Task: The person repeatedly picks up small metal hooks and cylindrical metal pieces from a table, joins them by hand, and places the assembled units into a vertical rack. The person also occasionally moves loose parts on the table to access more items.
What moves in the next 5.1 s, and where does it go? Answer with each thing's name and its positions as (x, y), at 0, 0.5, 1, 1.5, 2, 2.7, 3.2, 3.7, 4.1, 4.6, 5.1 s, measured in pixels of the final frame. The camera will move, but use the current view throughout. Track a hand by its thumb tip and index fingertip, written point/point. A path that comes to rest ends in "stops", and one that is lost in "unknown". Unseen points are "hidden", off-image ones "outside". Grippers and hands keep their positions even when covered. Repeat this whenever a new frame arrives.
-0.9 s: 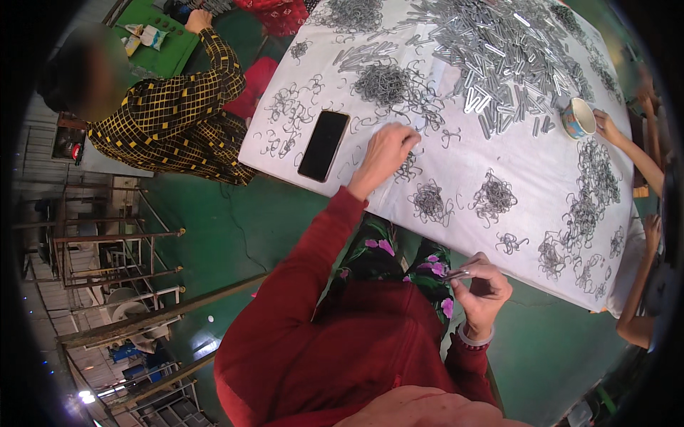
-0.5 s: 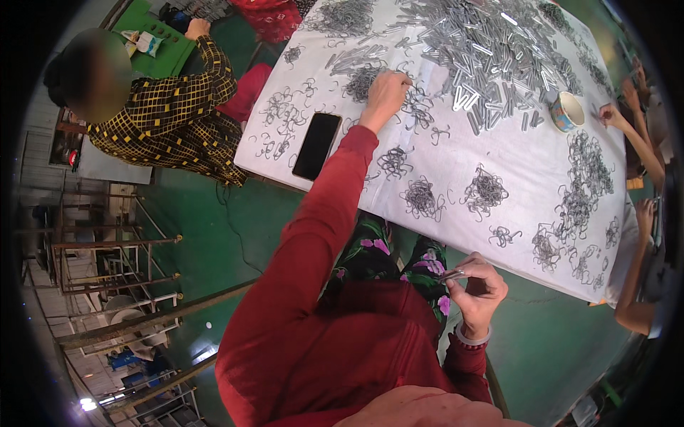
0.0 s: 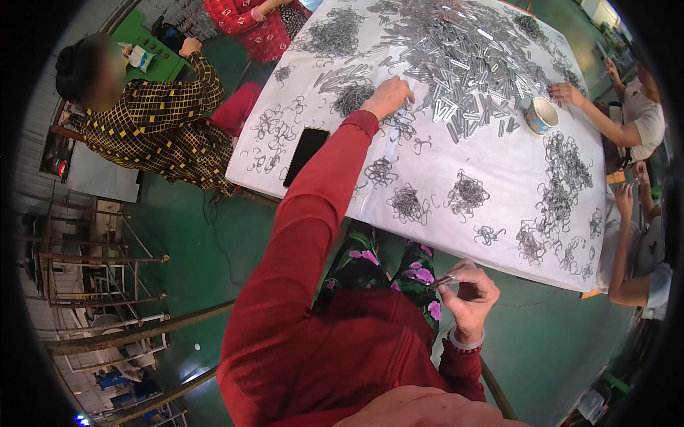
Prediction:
small stack of metal strips with hooks: (445, 281) (443, 283) (436, 284) (434, 261) (413, 273) (419, 258) (432, 253) (446, 252) (452, 257) (434, 278) (440, 269)
shiny slotted metal strip: hidden hidden hidden hidden (458, 139) (454, 221) (453, 236) hidden hidden hidden hidden
small dark wire hook: hidden (398, 98) (423, 147) (440, 253) hidden hidden hidden hidden hidden hidden hidden
left hand: (405, 103)/(410, 101) (396, 102)/(396, 100) (419, 155)/(419, 152) (431, 262)/(428, 254) (420, 276)/(418, 273) (421, 263)/(419, 257) (424, 258)/(421, 251) (406, 139)/(407, 133) (406, 110)/(408, 108) (375, 153)/(380, 149) (409, 124)/(410, 121)
right hand: (440, 286)/(450, 279) (440, 288)/(450, 282) (431, 293)/(441, 281) (430, 270)/(455, 245) (466, 148)/(465, 145) (447, 230)/(452, 220) (445, 245)/(456, 231) (441, 260)/(449, 245) (446, 266)/(455, 250) (428, 285)/(435, 271) (435, 277)/(442, 262)

